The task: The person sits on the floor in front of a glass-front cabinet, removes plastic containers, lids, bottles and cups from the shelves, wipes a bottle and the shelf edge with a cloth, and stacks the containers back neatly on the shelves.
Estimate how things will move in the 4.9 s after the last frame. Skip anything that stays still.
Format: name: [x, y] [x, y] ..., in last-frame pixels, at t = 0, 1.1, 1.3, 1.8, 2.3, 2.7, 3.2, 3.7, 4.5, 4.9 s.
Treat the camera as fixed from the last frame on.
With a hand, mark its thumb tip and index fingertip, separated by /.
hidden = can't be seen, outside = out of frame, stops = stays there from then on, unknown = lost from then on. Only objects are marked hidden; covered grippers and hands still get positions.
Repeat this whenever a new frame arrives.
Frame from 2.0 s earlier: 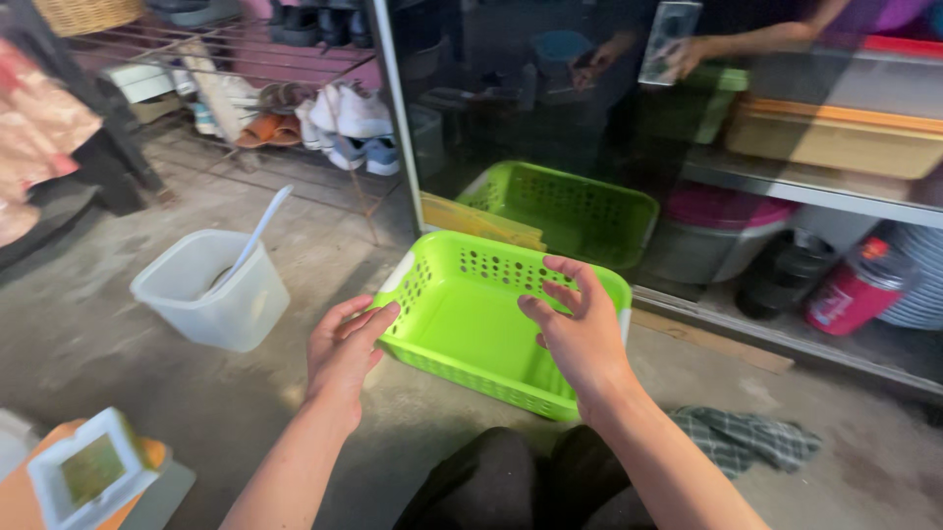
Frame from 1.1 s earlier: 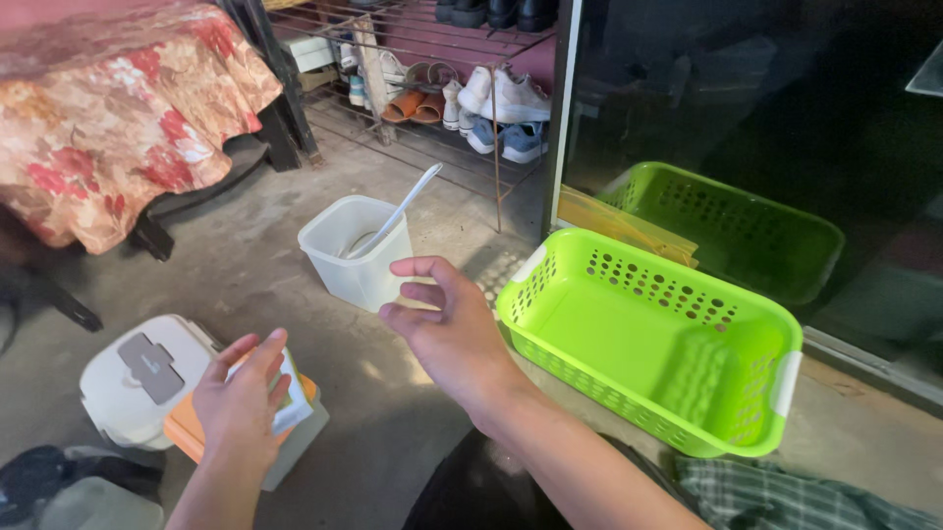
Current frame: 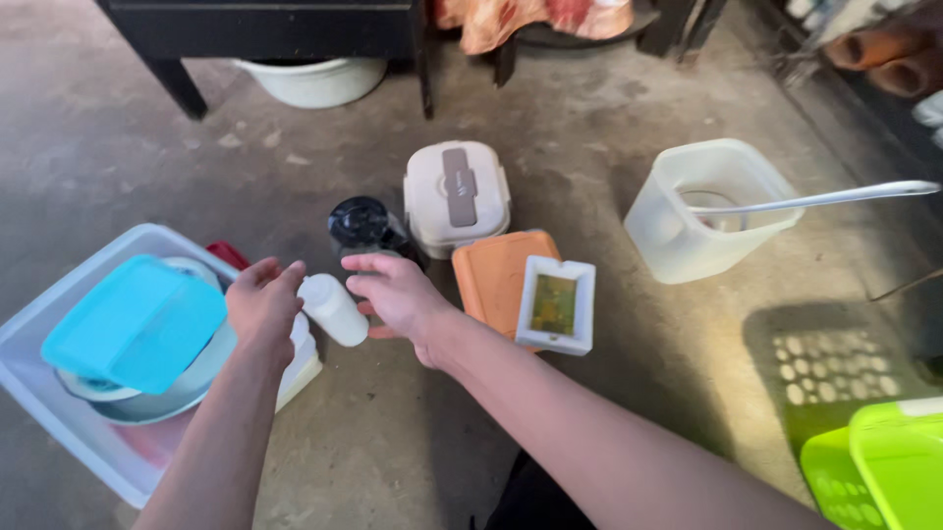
translucent white squeeze bottle: [333, 309] [380, 280] [401, 284] [590, 251] outside outside hidden hidden hidden hidden
left hand: [298, 267]/[276, 265] [312, 209]/[313, 203] [332, 169]/[337, 167] [578, 182]/[538, 130] outside outside unknown
right hand: [349, 288]/[341, 270] [369, 232]/[363, 236] [368, 259]/[381, 221] [635, 169]/[543, 175] outside unknown

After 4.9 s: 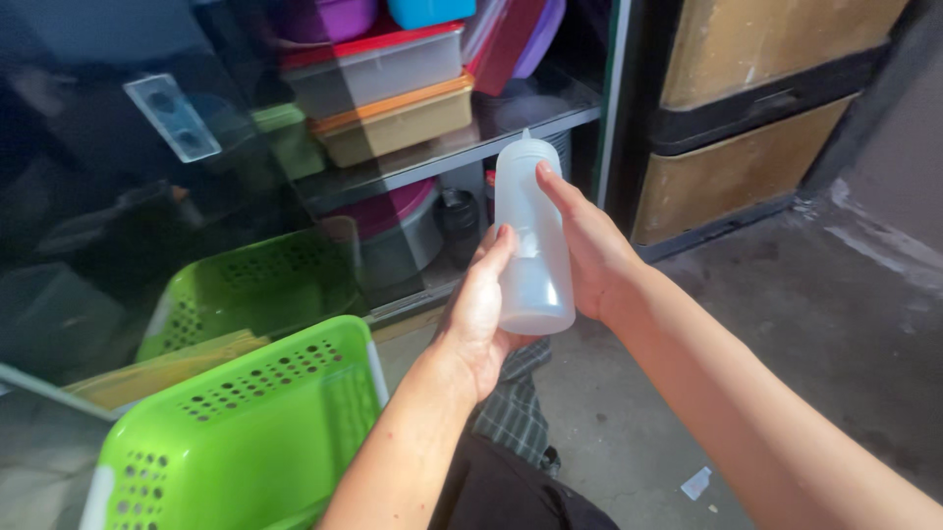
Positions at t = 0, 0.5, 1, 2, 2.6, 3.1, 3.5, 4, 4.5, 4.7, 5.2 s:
translucent white squeeze bottle: [532, 236] [559, 240] [564, 230] [557, 198] [563, 196] [567, 196] [567, 196] [567, 196] hidden hidden hidden
left hand: [508, 225]/[523, 219] [507, 213]/[534, 226] [484, 237]/[515, 251] [463, 251]/[492, 257] [464, 252]/[494, 258] [425, 242]/[452, 245] [323, 306]/[354, 299] [130, 524]/[199, 474] outside outside unknown
right hand: [545, 165]/[502, 192] [549, 173]/[544, 195] [545, 178]/[557, 193] [532, 194]/[553, 173] [544, 191]/[573, 170] [502, 224]/[528, 198] [437, 249]/[449, 220] [362, 366]/[368, 320] outside outside unknown

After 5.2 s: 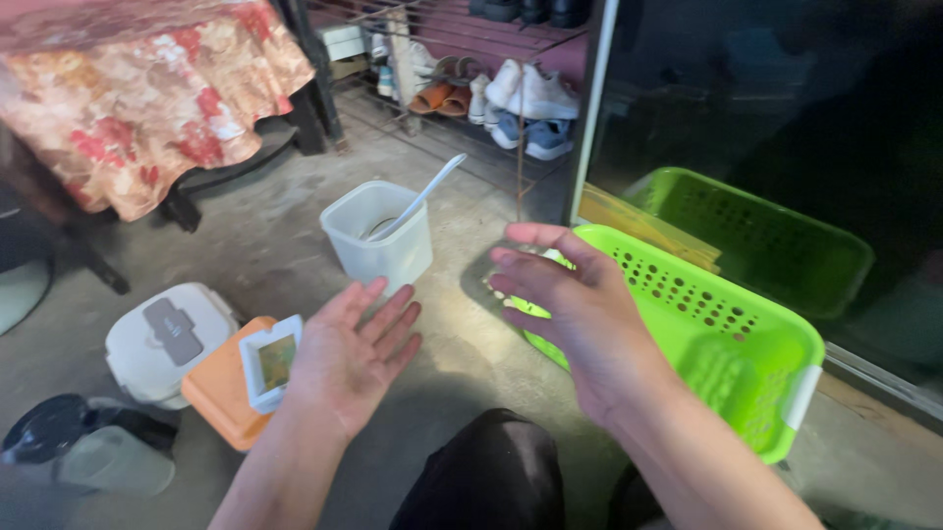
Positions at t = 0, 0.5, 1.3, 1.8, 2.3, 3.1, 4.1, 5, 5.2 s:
tall blue plastic container: hidden outside outside outside outside outside [358, 223] [712, 213] [781, 222]
left hand: [354, 288]/[383, 284] outside/[2, 458] outside outside outside outside [302, 306]/[323, 267] [746, 261]/[718, 231] [854, 250]/[804, 214]
right hand: [504, 265]/[504, 239] [5, 420]/[18, 397] outside outside outside outside [432, 221]/[429, 231] outside/[853, 217] outside/[935, 224]

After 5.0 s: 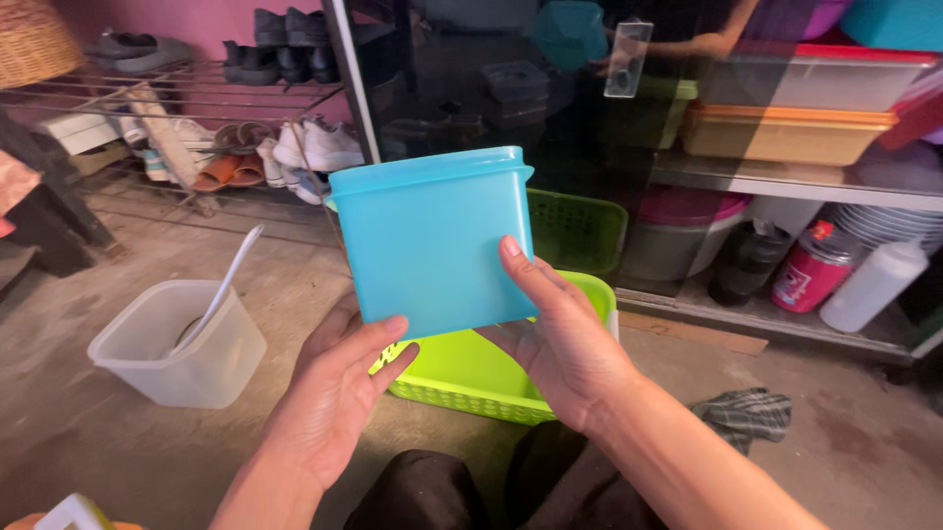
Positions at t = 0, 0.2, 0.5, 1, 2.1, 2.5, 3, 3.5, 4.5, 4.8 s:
tall blue plastic container: [436, 244] [498, 232] [575, 216] [691, 175] [869, 123] [880, 98] [899, 85] [912, 93] [908, 123] [917, 121]
left hand: [393, 322]/[395, 285] [460, 288]/[452, 250] [549, 251]/[537, 226] [672, 194]/[648, 171] [851, 122]/[801, 114] [847, 106]/[820, 94] [858, 110]/[832, 92] [866, 125]/[848, 103] [879, 162]/[846, 134] [890, 149]/[858, 127]
right hand: [513, 240]/[473, 249] [579, 227]/[530, 236] [660, 212]/[603, 217] [777, 171]/[714, 180] outside/[903, 154] [940, 96]/[912, 117] outside outside [942, 143]/outside outside

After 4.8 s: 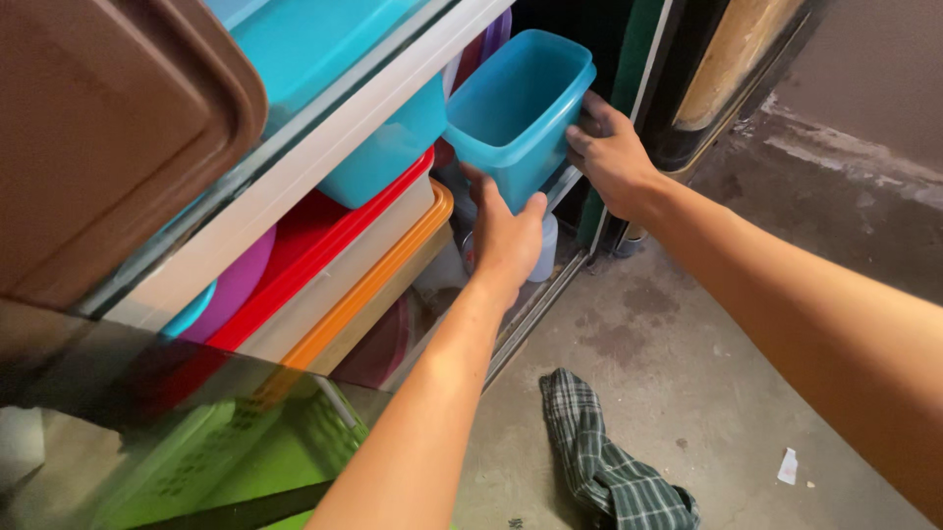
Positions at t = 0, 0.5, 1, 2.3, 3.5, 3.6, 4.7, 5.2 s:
tall blue plastic container: [520, 118] [516, 88] stops
left hand: [542, 197]/[467, 161] [496, 303]/[425, 261] outside unknown
right hand: [572, 129]/[578, 90] [539, 255]/[540, 215] outside unknown

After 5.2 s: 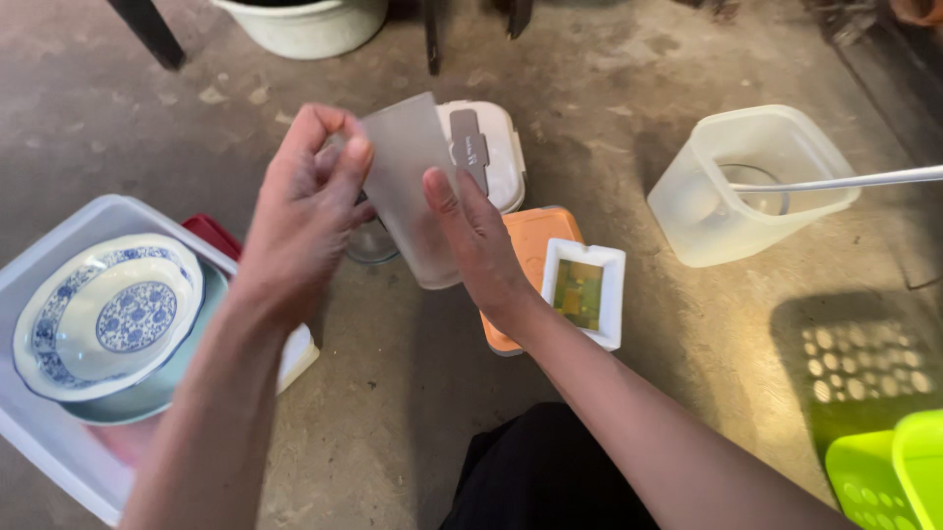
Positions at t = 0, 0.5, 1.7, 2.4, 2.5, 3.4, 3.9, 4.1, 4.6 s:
frosted plastic cup: [417, 188] [575, 129] hidden hidden hidden outside outside hidden hidden
left hand: [364, 142]/[371, 145] [664, 160]/[525, 34] unknown
right hand: [438, 175]/[408, 172] [749, 175]/[628, 124] unknown

